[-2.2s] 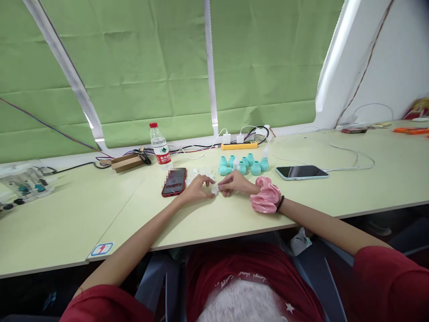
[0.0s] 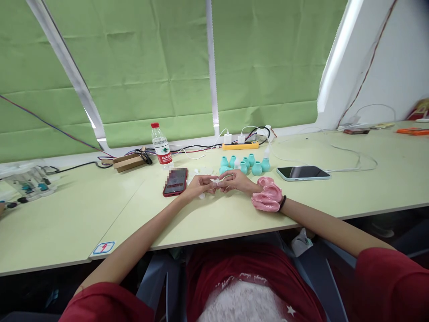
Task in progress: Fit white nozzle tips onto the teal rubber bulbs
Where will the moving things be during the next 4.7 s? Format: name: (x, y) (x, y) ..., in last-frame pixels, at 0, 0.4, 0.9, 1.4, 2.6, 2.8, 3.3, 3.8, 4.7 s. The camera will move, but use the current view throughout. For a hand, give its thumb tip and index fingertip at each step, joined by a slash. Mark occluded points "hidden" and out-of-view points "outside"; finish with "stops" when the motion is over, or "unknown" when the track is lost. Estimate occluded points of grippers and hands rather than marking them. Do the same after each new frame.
teal rubber bulb: (243, 168) (243, 168) (243, 168) hidden (226, 188) stops
left hand: (218, 186)/(221, 178) (218, 187)/(221, 180) (215, 183)/(221, 180) (215, 182)/(219, 179) (212, 174)/(207, 179) (211, 175)/(209, 179) (214, 180)/(214, 186) (215, 182)/(216, 187) (216, 183)/(217, 189)
right hand: (220, 185)/(220, 181) (220, 186)/(216, 186) (220, 187)/(216, 187) (232, 168)/(231, 171) (222, 190)/(219, 184) (221, 190)/(220, 183) (220, 188)/(220, 182) (224, 184)/(222, 181) (224, 187)/(221, 185)

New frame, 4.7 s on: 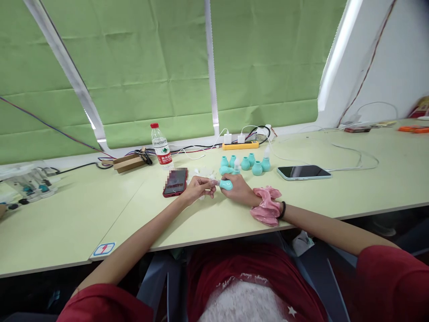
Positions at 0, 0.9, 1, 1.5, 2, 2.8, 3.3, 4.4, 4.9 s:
teal rubber bulb: (227, 185) (229, 181) (229, 179) (228, 182) (226, 186) (227, 188) (227, 187) (236, 192) (234, 198)
white nozzle tip: (215, 183) (216, 175) (217, 174) (216, 181) (214, 185) (215, 187) (216, 188) (222, 189) (224, 186)
translucent nozzle cap: (201, 198) (201, 198) (201, 198) (201, 194) (203, 180) (208, 186) (210, 187) (215, 189) (219, 181)
left hand: (216, 183)/(217, 189) (207, 169)/(211, 176) (207, 176)/(207, 178) (201, 202)/(207, 196) (209, 185)/(208, 180) (210, 191)/(210, 187) (212, 193)/(214, 186) (217, 194)/(219, 186) (217, 189)/(218, 183)
right hand: (224, 187)/(221, 185) (219, 181)/(222, 182) (220, 179)/(224, 181) (220, 188)/(223, 189) (221, 190)/(219, 187) (221, 191)/(219, 190) (219, 193)/(221, 193) (224, 194)/(230, 197) (224, 194)/(224, 196)

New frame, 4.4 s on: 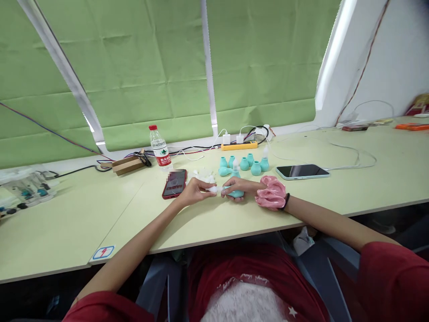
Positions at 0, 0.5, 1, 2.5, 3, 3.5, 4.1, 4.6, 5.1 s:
teal rubber bulb: (235, 192) (233, 198) (258, 178) hidden (247, 173) stops
white nozzle tip: (221, 190) (223, 187) (245, 168) hidden (247, 165) stops
translucent nozzle cap: (214, 190) (218, 181) (237, 164) hidden (248, 159) stops
left hand: (217, 195)/(218, 187) (216, 189)/(217, 184) (201, 186)/(202, 185) (203, 185)/(208, 183) (202, 190)/(205, 192) (202, 185)/(207, 184) (202, 187)/(209, 184) (205, 179)/(206, 179) (203, 178)/(205, 174)
right hand: (223, 195)/(229, 198) (223, 195)/(223, 197) (246, 175)/(249, 176) (234, 160)/(231, 153) (205, 184)/(204, 183) (209, 184)/(207, 182) (211, 183)/(207, 179) (208, 174)/(205, 176) (207, 174)/(206, 178)

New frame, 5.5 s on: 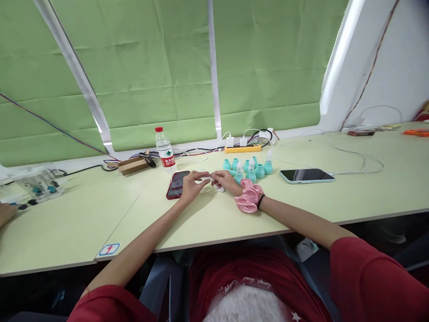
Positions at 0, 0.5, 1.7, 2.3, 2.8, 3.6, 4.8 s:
white nozzle tip: (214, 180) (213, 180) (210, 181) (208, 179) (208, 179) (214, 167) (222, 175)
left hand: (209, 180)/(209, 173) (211, 179)/(211, 177) (208, 183)/(209, 178) (209, 182)/(209, 176) (209, 182)/(208, 176) (210, 159)/(217, 157) (202, 173)/(206, 169)
right hand: (211, 176)/(210, 180) (211, 175)/(212, 182) (210, 178)/(210, 181) (209, 177)/(209, 179) (209, 177)/(208, 177) (219, 172)/(217, 166) (225, 180)/(223, 172)

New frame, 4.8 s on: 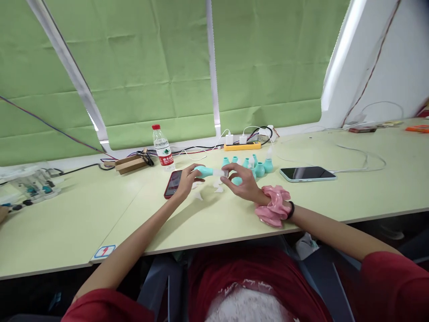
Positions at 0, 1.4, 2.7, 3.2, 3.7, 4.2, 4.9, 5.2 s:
teal rubber bulb: (204, 172) (207, 186) (192, 176) (199, 181) (199, 183) stops
white nozzle tip: (221, 174) (221, 187) (204, 173) (210, 180) (211, 183) stops
translucent nozzle cap: (208, 197) hidden (203, 197) (216, 183) stops
left hand: (200, 171)/(204, 168) (218, 193)/(217, 185) (205, 177)/(203, 170) (208, 184)/(206, 177) (209, 188)/(209, 182) (212, 189)/(212, 183) stops
right hand: (224, 179)/(222, 171) (222, 190)/(218, 189) (206, 197)/(208, 196) (221, 185)/(219, 183) (222, 183)/(219, 182) (221, 186)/(218, 186) (224, 189)/(227, 194) (222, 185)/(223, 189)

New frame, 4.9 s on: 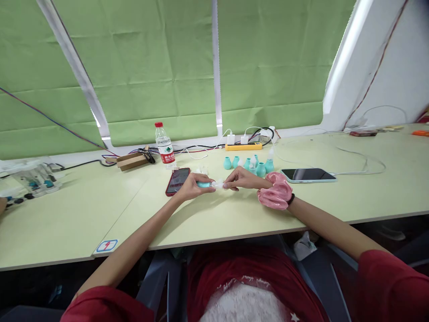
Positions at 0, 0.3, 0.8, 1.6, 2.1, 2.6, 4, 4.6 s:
teal rubber bulb: (204, 185) (203, 183) (211, 165) (216, 167) stops
white nozzle tip: (215, 184) (214, 182) (211, 155) (216, 159) stops
translucent nozzle cap: (221, 184) (220, 182) (211, 148) (215, 154) stops
white nozzle tip: hidden hidden (220, 183) hidden hidden (212, 188) (218, 191) (218, 191)
left hand: (216, 190)/(218, 185) (216, 187)/(217, 182) (215, 157)/(211, 154) (205, 177)/(203, 173) (202, 182)/(209, 178) (211, 190)/(207, 188) (216, 195)/(216, 195) (216, 195)/(215, 196)
right hand: (226, 188)/(228, 193) (224, 184)/(225, 187) (219, 185)/(216, 181) (210, 187)/(208, 184) (216, 184)/(216, 185) (217, 189)/(215, 192) (222, 189)/(217, 190) (223, 191)/(216, 190)

